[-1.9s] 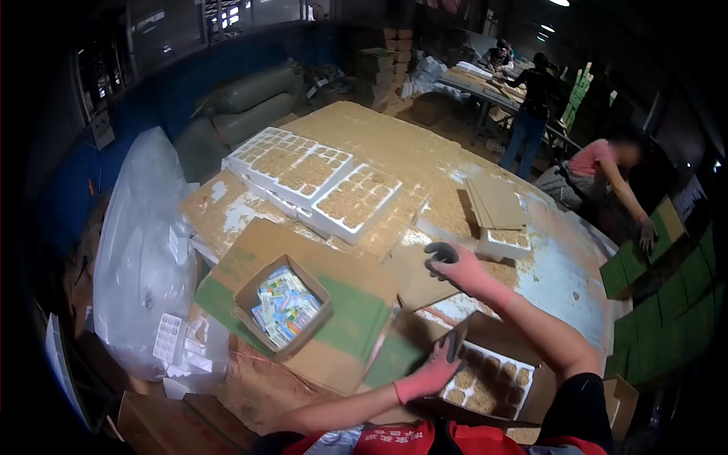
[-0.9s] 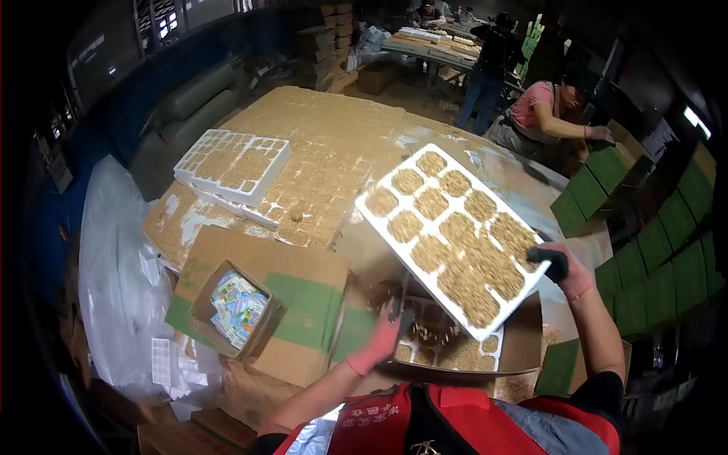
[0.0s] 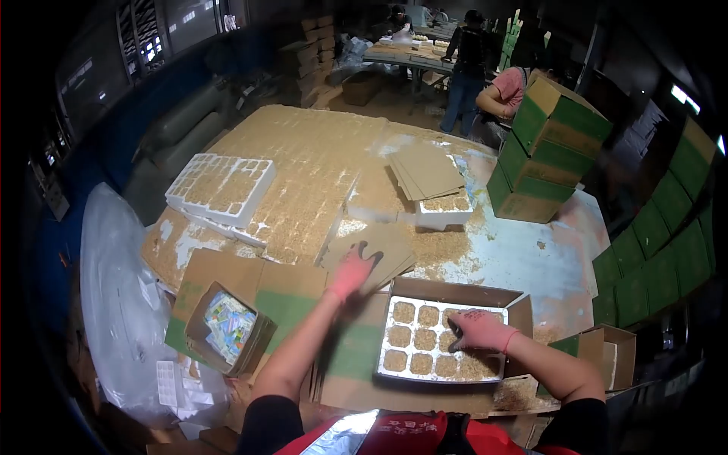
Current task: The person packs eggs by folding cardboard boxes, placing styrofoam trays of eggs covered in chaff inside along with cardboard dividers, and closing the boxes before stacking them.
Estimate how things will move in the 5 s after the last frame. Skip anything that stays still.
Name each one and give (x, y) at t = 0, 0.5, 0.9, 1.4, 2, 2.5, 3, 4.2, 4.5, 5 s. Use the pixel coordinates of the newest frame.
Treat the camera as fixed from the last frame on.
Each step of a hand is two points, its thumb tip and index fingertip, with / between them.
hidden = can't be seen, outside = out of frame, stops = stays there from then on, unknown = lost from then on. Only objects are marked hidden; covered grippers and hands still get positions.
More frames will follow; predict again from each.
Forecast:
green and brown cardboard box: (449, 336) (449, 336) (449, 336) (449, 336) (443, 335) (441, 339) (651, 339) (631, 344) stops
green and brown cardboard box: hidden hidden hidden hidden hidden hidden (558, 394) (425, 376) (428, 380) (435, 389)
cardboard divider sheet: (373, 253) (388, 250) (452, 341) (446, 332) (448, 336) (450, 317) hidden hidden hidden hidden
left hand: (378, 259)/(364, 244) (375, 230)/(368, 223) (452, 378)/(462, 368) (407, 357)/(420, 333) (412, 341)/(402, 320) (388, 327)/(399, 317) (632, 337)/(632, 337) (361, 392)/(336, 375) (388, 406)/(373, 380) (476, 346)/(495, 322)
right hand: (452, 349)/(459, 327) (454, 346)/(461, 327) (572, 319)/(572, 308) (501, 346)/(499, 327) (493, 321)/(501, 305) (503, 348)/(501, 337) (677, 340)/(674, 338) (467, 401)/(497, 386) (500, 420)/(501, 398) (545, 361)/(544, 333)

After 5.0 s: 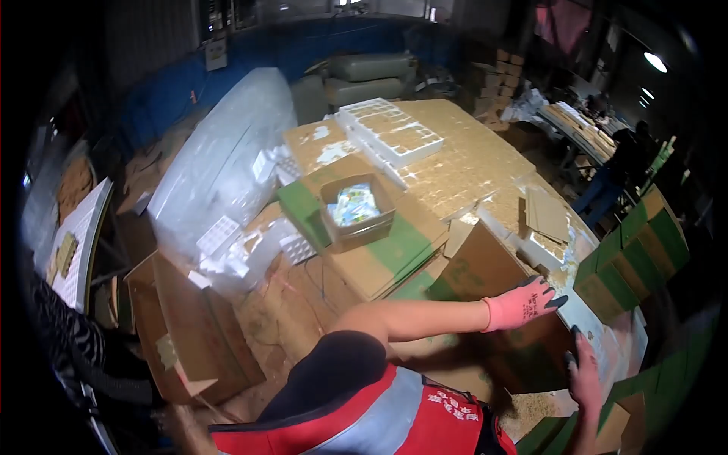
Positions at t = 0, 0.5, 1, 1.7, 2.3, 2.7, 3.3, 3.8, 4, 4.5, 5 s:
green and brown cardboard box: (500, 313) (507, 327) (493, 317) (496, 308) (506, 302) (491, 298) (495, 296) (489, 304) (488, 295) (488, 293) (477, 288)
foam egg tray with chaff: (546, 245) (546, 245) (546, 245) (546, 245) (546, 245) (545, 249) (562, 264) (504, 303) (483, 302) (470, 307) (470, 307)
left hand: (534, 313)/(557, 299) (489, 321)/(489, 321) (506, 312)/(520, 301) (499, 336)/(516, 298) (413, 277)/(413, 285) (453, 262)/(452, 253) (461, 256)/(466, 250) (476, 246)/(479, 250) (470, 238)/(468, 242) (464, 238)/(465, 233) (452, 238)/(451, 233)
right hand: (569, 362)/(580, 335) (582, 289)/(575, 263) (537, 310)/(538, 308) (569, 299)/(580, 289) (491, 335)/(486, 317) (573, 247)/(587, 245) (595, 287)/(588, 281) (562, 302)/(554, 298) (528, 303)/(535, 294) (558, 244)/(553, 249) (539, 248)/(551, 260)

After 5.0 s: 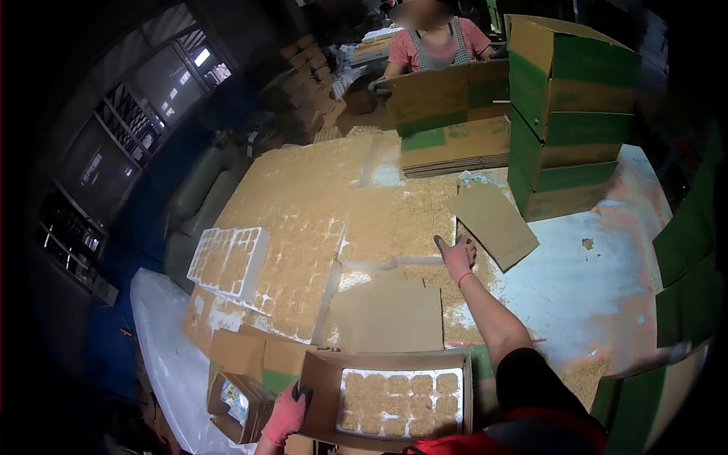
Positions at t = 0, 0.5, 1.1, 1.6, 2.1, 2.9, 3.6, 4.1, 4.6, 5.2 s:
green and brown cardboard box: (384, 398) (390, 397) (405, 414) (406, 394) (406, 395) (409, 378) (409, 378) (408, 383) (404, 369) hidden
foam egg tray with chaff: (400, 225) (429, 250) (371, 446) (382, 418) (374, 403) (374, 403) hidden hidden hidden hidden
cardboard divider sheet: (387, 316) (387, 316) (387, 316) (387, 316) (387, 316) (372, 423) (398, 417) (409, 412) (388, 399) hidden
small colorful leaflet: hidden hidden hidden hidden hidden (231, 403) (344, 433) (359, 416) (360, 402) hidden
left hand: (303, 395)/(304, 382) (307, 403)/(307, 391) (296, 410)/(315, 407) (303, 404)/(317, 399) (321, 407)/(317, 388) (250, 416)/(240, 405) (313, 438)/(316, 424) (344, 423)/(333, 392) (328, 411)/(339, 395) unknown
right hand: (437, 247)/(465, 238) (476, 268)/(466, 262) (401, 445)/(398, 424) (406, 442)/(402, 420) (371, 323)/(362, 288) outside outside/(388, 432) (468, 417)/(464, 399) (461, 404)/(469, 389) unknown

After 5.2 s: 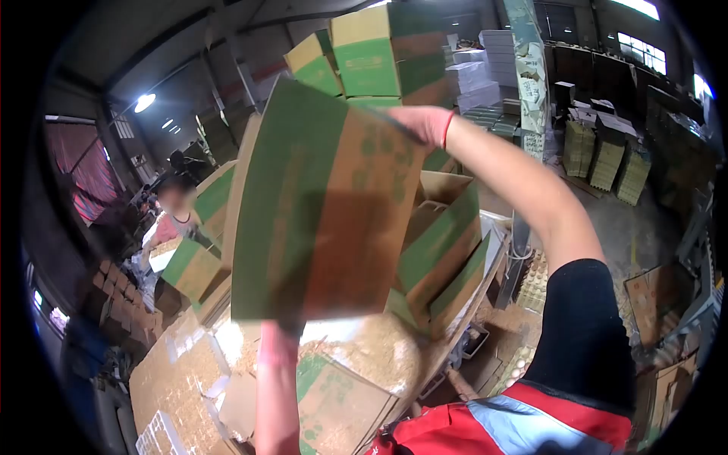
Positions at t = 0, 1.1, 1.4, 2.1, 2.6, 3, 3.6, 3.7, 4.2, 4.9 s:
green and brown cardboard box: (324, 205) (410, 200) (381, 211) stops
green and brown cardboard box: (341, 404) (341, 404) (341, 404) (341, 404) (296, 436) (250, 428) (256, 424) (268, 411) (261, 446) (260, 444)
cardboard divider sheet: hidden (407, 175) (421, 183) hidden hidden hidden hidden hidden hidden hidden
left hand: (271, 277)/(294, 264) (351, 229)/(356, 224) (361, 282)/(354, 277) (351, 345)/(338, 338) outside outside (264, 436)/(260, 418) (259, 454)/(261, 443) (254, 436)/(233, 414) (258, 454)/(232, 430)
right hand: (363, 117)/(353, 145) (488, 188)/(487, 187) (480, 233)/(481, 231) (486, 264)/(478, 265) (365, 426)/(364, 395) (321, 398)/(302, 388) (252, 379)/(217, 359) (231, 371)/(196, 366) (259, 410)/(255, 404) (261, 392)/(254, 373)

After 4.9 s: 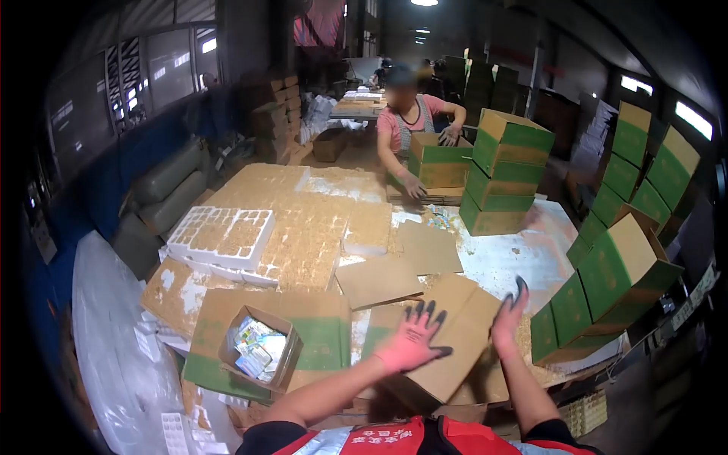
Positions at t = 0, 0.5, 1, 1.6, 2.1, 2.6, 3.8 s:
green and brown cardboard box: (444, 339) (432, 318) (438, 331) (413, 334) (441, 323) (438, 342) (416, 322)
foam egg tray with chaff: (305, 259) (305, 259) (305, 259) (301, 263) (337, 222) (474, 305) (395, 281)
left hand: (444, 348)/(437, 309) (393, 372)/(398, 375) (389, 333)/(376, 313) (384, 333)/(372, 309) (385, 320)/(374, 306) (392, 299)/(394, 292) (377, 296)/(367, 288)
right hand: (505, 302)/(517, 285) (470, 331)/(452, 319) (387, 269)/(381, 268) (317, 296)/(313, 293) (371, 245)/(361, 238) (521, 286)/(500, 278) (372, 229)/(386, 235)

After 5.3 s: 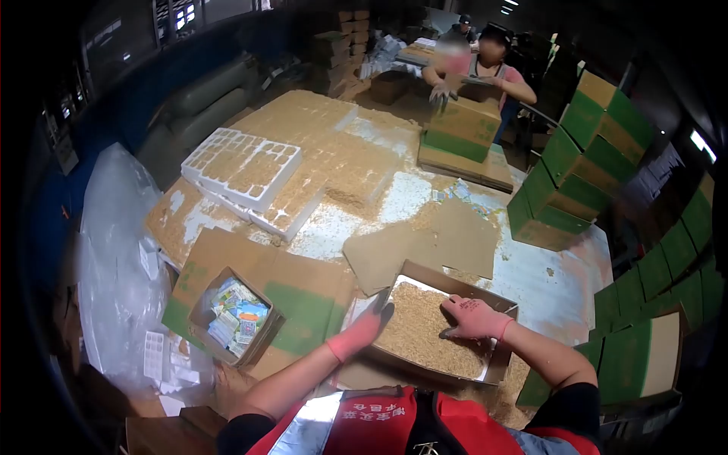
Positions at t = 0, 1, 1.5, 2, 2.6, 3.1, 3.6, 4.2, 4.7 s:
green and brown cardboard box: (438, 330) (437, 327) (437, 327) (437, 327) (423, 318) (689, 276) (704, 307) (687, 325) (687, 325)
cardboard divider sheet: (384, 257) (384, 257) (440, 322) (442, 335) (453, 329) hidden hidden hidden hidden
small colorful leaflet: hidden (206, 285) (434, 345) (428, 348) (421, 336) hidden hidden hidden hidden
left hand: (393, 307)/(389, 293) (192, 295)/(190, 285) (420, 355)/(426, 337) (384, 306)/(390, 304) (396, 307)/(398, 293) (655, 322)/(666, 291) unknown
right hand: (445, 335)/(448, 309) (498, 303)/(485, 281) (472, 365)/(469, 345) (515, 344)/(522, 324) (487, 360)/(483, 349) unknown

